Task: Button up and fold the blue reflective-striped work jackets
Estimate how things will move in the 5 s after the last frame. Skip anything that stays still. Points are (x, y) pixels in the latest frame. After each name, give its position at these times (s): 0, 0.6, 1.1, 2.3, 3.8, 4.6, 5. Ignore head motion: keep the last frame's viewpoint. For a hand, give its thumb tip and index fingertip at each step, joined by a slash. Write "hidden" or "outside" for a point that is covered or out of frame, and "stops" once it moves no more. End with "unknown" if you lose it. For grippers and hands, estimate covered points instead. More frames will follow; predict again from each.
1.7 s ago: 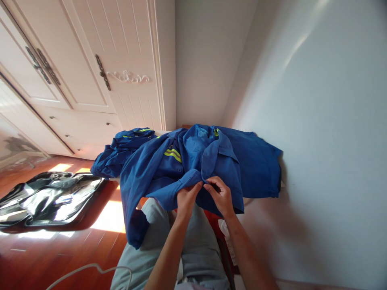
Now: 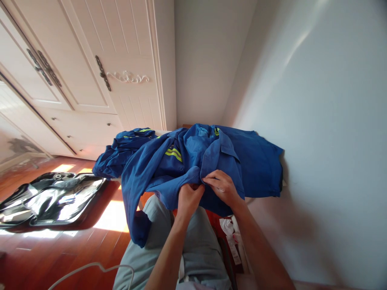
left hand: (204, 186)/(202, 184) (203, 184)/(203, 181) (200, 180)/(200, 180) (204, 183)/(204, 184) (200, 179)/(201, 182) (202, 181)/(202, 185) (201, 183)/(201, 186)

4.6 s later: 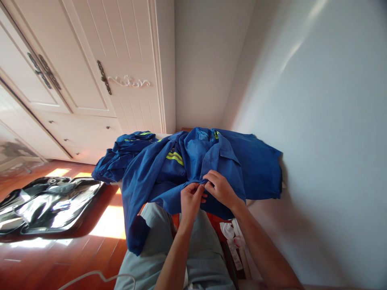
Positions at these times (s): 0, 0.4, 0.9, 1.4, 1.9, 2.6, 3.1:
left hand: (205, 183)/(205, 187) (204, 185)/(204, 188) (201, 183)/(202, 186) (200, 193)/(200, 195) (180, 191)/(189, 193) (178, 194)/(177, 193) (187, 196)/(182, 192)
right hand: (209, 181)/(201, 182) (209, 182)/(204, 183) (207, 182)/(203, 181) (203, 197)/(202, 195) (204, 195)/(204, 199) (196, 195)/(195, 197) (196, 181)/(202, 169)

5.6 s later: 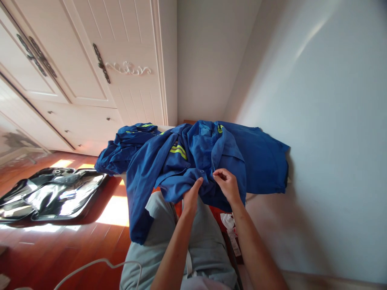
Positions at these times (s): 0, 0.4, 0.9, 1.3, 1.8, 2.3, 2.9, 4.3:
left hand: (201, 178)/(196, 175) (202, 193)/(198, 183) (201, 202)/(200, 203) (204, 201)/(205, 204) (206, 184)/(208, 187) (197, 200)/(201, 203) (205, 179)/(203, 174) (213, 163)/(215, 162)
right hand: (214, 174)/(214, 175) (210, 174)/(211, 174) (220, 171)/(220, 174) (225, 172)/(225, 174) (231, 174)/(230, 176) (223, 179)/(225, 176) (228, 180)/(229, 169) (229, 176)/(226, 163)

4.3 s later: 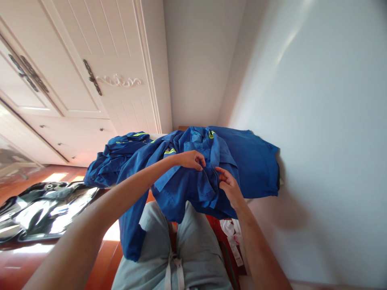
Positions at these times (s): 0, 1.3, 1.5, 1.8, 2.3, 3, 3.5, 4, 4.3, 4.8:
blue work jacket with reflective stripes: (181, 170) (184, 165) (185, 164) (185, 162) stops
left hand: (202, 170)/(204, 168) (212, 167)/(210, 170) (215, 166)/(209, 171) (209, 164)/(210, 166) (210, 165)/(212, 168) (208, 163)/(211, 166) (213, 164)/(213, 166) (210, 168)/(212, 162) (210, 166)/(215, 166) (212, 165)/(213, 167)
right hand: (218, 182)/(215, 168) (217, 169)/(218, 164) (215, 171)/(217, 169) (218, 166)/(218, 169) (217, 165)/(217, 160) (216, 163)/(216, 161) (215, 166)/(214, 159) (216, 166)/(217, 159) stops

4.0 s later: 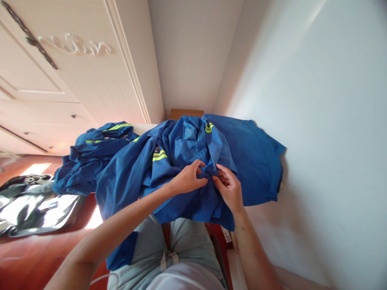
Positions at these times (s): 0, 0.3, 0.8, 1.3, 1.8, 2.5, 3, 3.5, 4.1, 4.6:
left hand: (206, 179)/(209, 170) (206, 178)/(211, 176) (208, 176)/(209, 177) (206, 177)/(208, 177) (206, 178)/(209, 178) (209, 179)/(206, 175) (203, 177)/(205, 174) (203, 178)/(205, 175) (200, 175)/(200, 172) (200, 175)/(201, 172)
right hand: (213, 177)/(215, 166) (213, 177)/(214, 172) (213, 179)/(214, 169) (215, 180)/(210, 172) (213, 179)/(210, 172) (210, 178)/(209, 170) (208, 176)/(209, 169) (208, 174)/(207, 174) (209, 173)/(210, 175) (210, 174)/(202, 171)

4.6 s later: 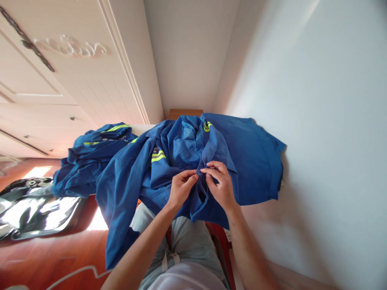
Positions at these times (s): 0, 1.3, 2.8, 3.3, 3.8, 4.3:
right hand: (209, 174)/(200, 171) (207, 175)/(208, 164) stops

